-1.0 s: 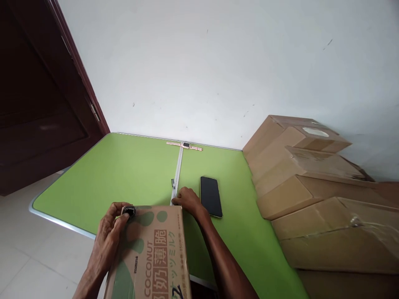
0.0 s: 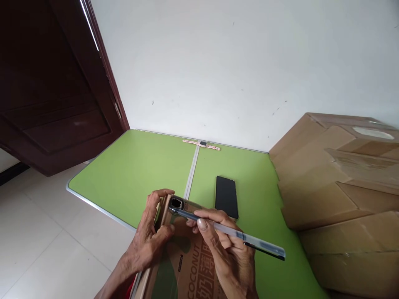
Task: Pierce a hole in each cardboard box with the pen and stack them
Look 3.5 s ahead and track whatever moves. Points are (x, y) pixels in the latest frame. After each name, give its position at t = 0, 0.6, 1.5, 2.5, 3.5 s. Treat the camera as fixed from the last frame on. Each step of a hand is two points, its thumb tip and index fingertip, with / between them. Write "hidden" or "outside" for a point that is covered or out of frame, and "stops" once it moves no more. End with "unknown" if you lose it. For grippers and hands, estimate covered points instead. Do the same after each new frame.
printed coconut cardboard box: (184, 262) (187, 255) (171, 251) (180, 258) (158, 266)
black and clear pen: (224, 231) (242, 196) (195, 182) stops
black smartphone: (226, 197) (226, 197) (225, 192) (268, 229) (194, 251)
left hand: (170, 225)/(173, 196) (165, 221)/(167, 196) (152, 211)/(152, 195) (161, 212)/(160, 196) (159, 219)/(161, 200)
right hand: (200, 220)/(194, 216) (218, 185)/(215, 189) (208, 191)/(222, 190) (271, 241)/(249, 225) (223, 249)/(179, 241)

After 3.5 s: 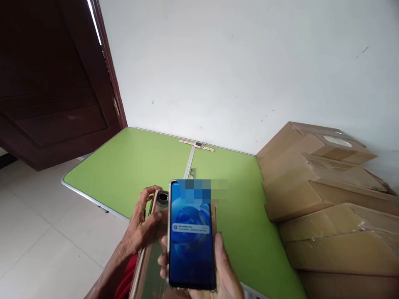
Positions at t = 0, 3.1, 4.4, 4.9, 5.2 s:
printed coconut cardboard box: (159, 249) (138, 157) (141, 119) stops
black smartphone: (192, 235) (229, 201) stops
left hand: (160, 208)/(161, 193) (95, 139)/(118, 144) (147, 134)/(136, 135) (147, 139)/(144, 137) (144, 152)/(147, 158)
right hand: (218, 231)/(179, 227) (159, 148)/(155, 161) (149, 138)/(149, 138) (143, 170)/(144, 166) unknown

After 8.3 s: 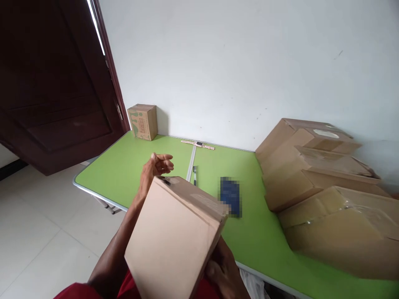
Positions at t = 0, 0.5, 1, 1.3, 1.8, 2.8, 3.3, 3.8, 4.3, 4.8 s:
black and clear pen: (195, 177) (195, 177) (195, 177) (195, 177) (195, 177) (281, 252) (230, 208) (213, 194) (204, 186) (204, 190)
small plain cardboard box: (176, 238) (199, 256) (203, 285) (203, 281) (205, 263) (200, 267) (192, 277) (200, 272) (197, 256) (196, 259)
left hand: (156, 150)/(171, 159) (183, 205)/(190, 198) (180, 210)/(197, 231) (184, 219)/(202, 235) (186, 236)/(196, 229) (192, 255)/(195, 231) (195, 287)/(193, 228) (192, 282)/(191, 225) (172, 264)/(177, 220) (170, 257)/(175, 218)

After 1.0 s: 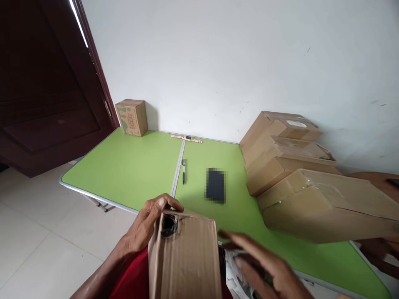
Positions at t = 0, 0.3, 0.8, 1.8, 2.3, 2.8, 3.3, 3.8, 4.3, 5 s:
black and clear pen: (184, 171) (184, 171) (184, 171) (247, 221) (212, 193) (200, 183) (193, 177) (193, 181) stops
small plain cardboard box: (186, 259) (185, 258) (190, 246) (186, 249) (180, 259) (187, 253) (182, 240) (181, 242) (182, 243) (180, 263)
left hand: (165, 197)/(183, 216) (169, 205)/(188, 219) (173, 221)/(182, 214) (177, 235)/(181, 216) (179, 263)/(179, 213) (177, 258)/(178, 211) (160, 247)/(166, 209) (158, 241)/(164, 207) (161, 242)/(166, 208) (173, 256)/(178, 214)
right hand: (233, 257)/(222, 231) (185, 225)/(182, 218) (201, 186)/(197, 199) (218, 216)/(209, 216) unknown

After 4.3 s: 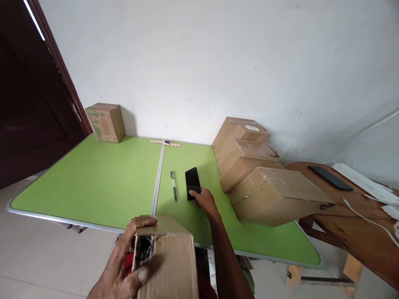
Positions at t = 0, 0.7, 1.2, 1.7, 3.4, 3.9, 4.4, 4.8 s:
black smartphone: (193, 184) hidden hidden (227, 243) (199, 191) stops
small plain cardboard box: (166, 262) (166, 271) (201, 249) (173, 268) hidden (142, 213) (127, 175) (101, 153)
left hand: (143, 268)/(148, 224) (156, 283)/(160, 229) (147, 293)/(156, 241) (155, 278)/(159, 229) unknown

